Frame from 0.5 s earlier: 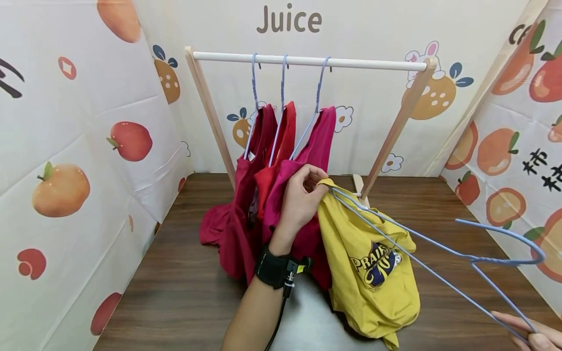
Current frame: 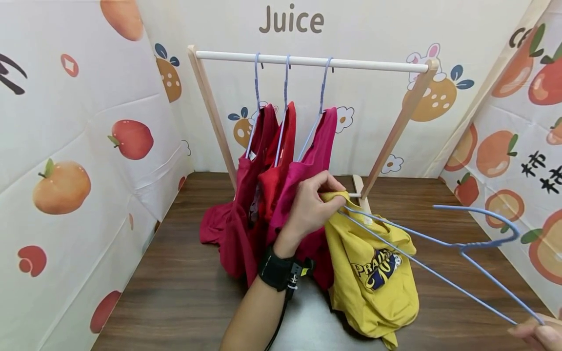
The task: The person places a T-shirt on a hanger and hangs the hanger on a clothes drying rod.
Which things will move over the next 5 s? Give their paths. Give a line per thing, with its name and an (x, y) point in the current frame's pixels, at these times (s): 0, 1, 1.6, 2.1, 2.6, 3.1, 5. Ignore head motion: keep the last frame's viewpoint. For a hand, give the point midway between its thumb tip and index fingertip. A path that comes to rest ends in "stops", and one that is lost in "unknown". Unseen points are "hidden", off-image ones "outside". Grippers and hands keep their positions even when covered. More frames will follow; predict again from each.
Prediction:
yellow printed T-shirt: (374, 271) (372, 273) (370, 274) (369, 276) (368, 282) (370, 276) (389, 287)
light blue wire hanger: (457, 252) (406, 236) (397, 228) (387, 219) (396, 230) (381, 208) (383, 214)
left hand: (344, 194) (372, 212) (374, 213) (375, 219) (385, 230) (370, 210) (370, 216)
right hand: (529, 324) (498, 312) unknown

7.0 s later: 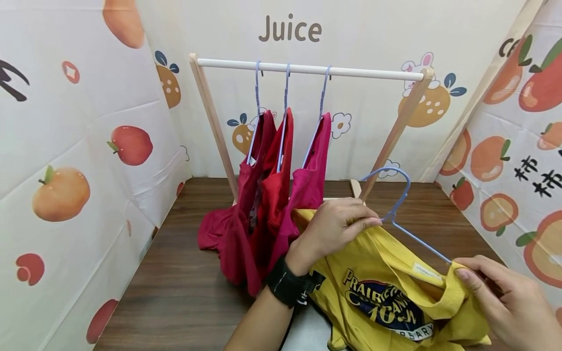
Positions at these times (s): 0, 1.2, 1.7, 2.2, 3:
yellow printed T-shirt: (386, 295) (384, 299) (392, 296) (388, 268) (381, 224)
light blue wire hanger: (394, 225) (417, 230) (421, 213) (411, 175) (395, 112)
left hand: (381, 224) (355, 227) (362, 207) stops
right hand: (458, 270) (496, 306) unknown

